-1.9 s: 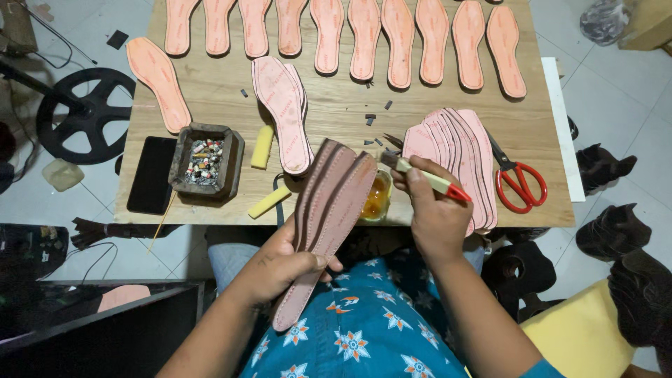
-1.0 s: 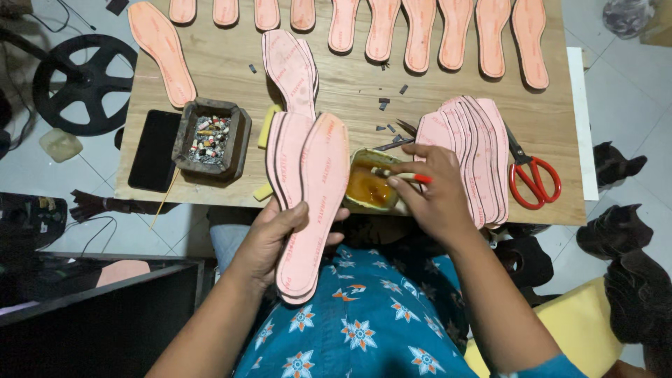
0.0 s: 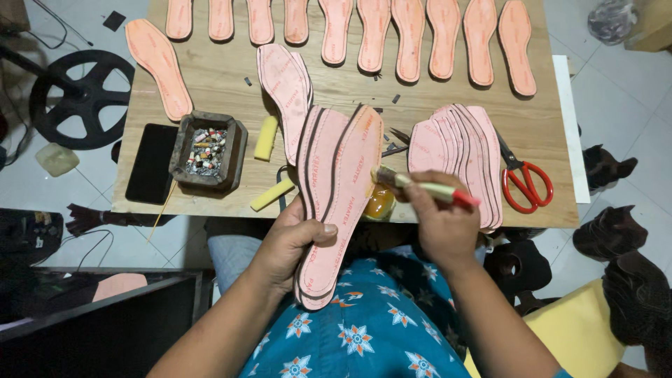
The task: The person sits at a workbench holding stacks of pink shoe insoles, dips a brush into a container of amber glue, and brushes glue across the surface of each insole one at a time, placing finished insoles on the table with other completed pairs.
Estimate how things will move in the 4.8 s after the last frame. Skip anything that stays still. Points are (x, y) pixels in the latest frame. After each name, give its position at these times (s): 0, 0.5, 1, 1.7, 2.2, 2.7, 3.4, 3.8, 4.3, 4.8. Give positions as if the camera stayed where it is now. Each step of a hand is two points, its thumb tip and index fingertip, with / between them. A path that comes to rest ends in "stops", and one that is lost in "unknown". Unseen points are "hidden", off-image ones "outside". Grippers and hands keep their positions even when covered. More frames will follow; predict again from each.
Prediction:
glue brush with red-tipped handle: (425, 188) (405, 213) (382, 196) (407, 208) (399, 227) (394, 248) (393, 189) (421, 194) (376, 218) (396, 165)
small stack of pink insoles: (320, 203) (320, 190) (293, 188) (315, 170) (313, 161) (312, 167) (287, 184) (287, 185) (316, 185) (321, 192)
single pink insole: (344, 201) (344, 187) (313, 175) (343, 160) (339, 152) (338, 159) (316, 167) (314, 173) (343, 173) (349, 189)
left hand: (329, 228)/(339, 191) (329, 213)/(338, 179) (304, 198)/(306, 156) (332, 193)/(336, 158) (332, 181)/(335, 151) (332, 185)/(331, 149) (292, 197)/(325, 164) (294, 199)/(323, 170) (318, 204)/(344, 181) (319, 232)/(346, 186)
right hand: (410, 194)/(411, 181) (383, 222)/(381, 210) (372, 200)/(379, 188) (394, 217)/(393, 203) (383, 238)/(382, 223) (376, 260)/(372, 247) (382, 194)/(385, 184) (410, 196)/(413, 186) (360, 225)/(359, 208) (379, 166)/(377, 152)

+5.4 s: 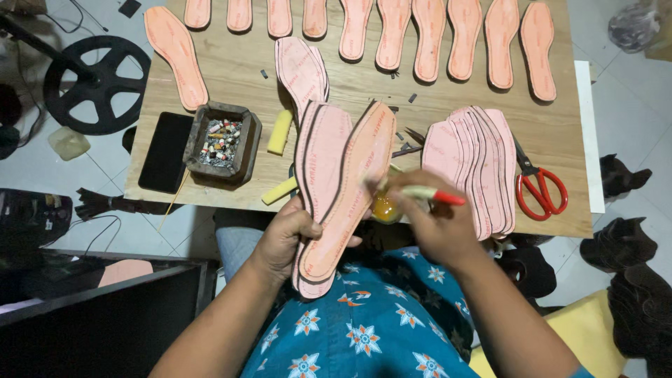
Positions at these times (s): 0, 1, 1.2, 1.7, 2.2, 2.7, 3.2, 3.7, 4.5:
glue brush with red-tipped handle: (416, 192) (396, 208) (442, 153) (397, 188) (411, 180) (428, 187) (463, 225) (457, 221) (447, 198)
small stack of pink insoles: (322, 194) (315, 181) (313, 197) (312, 211) (305, 215) (268, 188) (208, 77) (178, 82) (304, 212)
single pink insole: (353, 191) (346, 171) (347, 195) (340, 215) (332, 220) (294, 165) (230, 66) (241, 83) (241, 83)
left hand: (315, 232)/(351, 187) (314, 209)/(333, 162) (300, 230)/(347, 190) (294, 244)/(341, 202) (286, 251)/(335, 210) (282, 200)/(295, 178) (239, 65)/(240, 58) (211, 71)/(206, 66) (299, 223)/(313, 180)
right hand: (393, 194)/(393, 180) (379, 213)/(375, 203) (417, 161)/(417, 151) (386, 190)/(383, 168) (393, 175)/(392, 159) (426, 183)/(409, 184) (467, 218)/(445, 219) (451, 218)/(440, 211) (434, 200)/(433, 190)

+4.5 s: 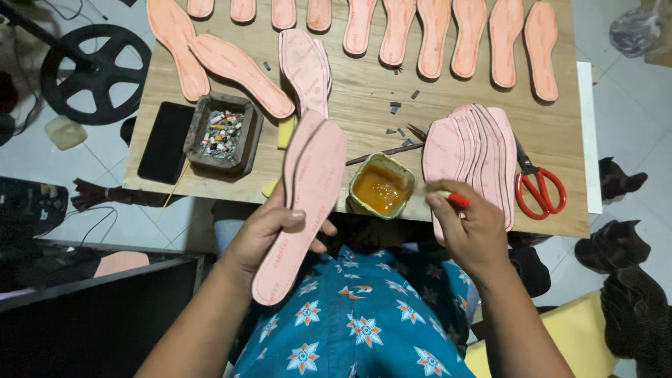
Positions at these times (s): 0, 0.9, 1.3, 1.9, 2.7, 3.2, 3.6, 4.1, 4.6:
glue brush with red-tipped handle: (447, 195) (451, 177) (430, 191) (417, 186) (432, 194) (414, 220) (395, 247) (384, 192) (437, 212)
small stack of pink insoles: (304, 206) (341, 217) (333, 213) (326, 204) (342, 194) (345, 181) (334, 158) (314, 156) (336, 153)
left hand: (299, 216)/(314, 174) (338, 238)/(350, 177) (322, 230)/(343, 176) (320, 201)/(331, 163) (333, 214)/(352, 155) (339, 200)/(355, 146) (330, 175)/(336, 122) (313, 168)/(311, 121) (333, 173)/(332, 117)
right hand: (435, 197)/(433, 187) (440, 176)/(440, 165) (428, 189)/(424, 179) (407, 198)/(405, 188) (423, 198)/(421, 188) (399, 229)/(396, 216) (384, 262)/(380, 249) (377, 199)/(377, 190) (425, 218)/(420, 209)

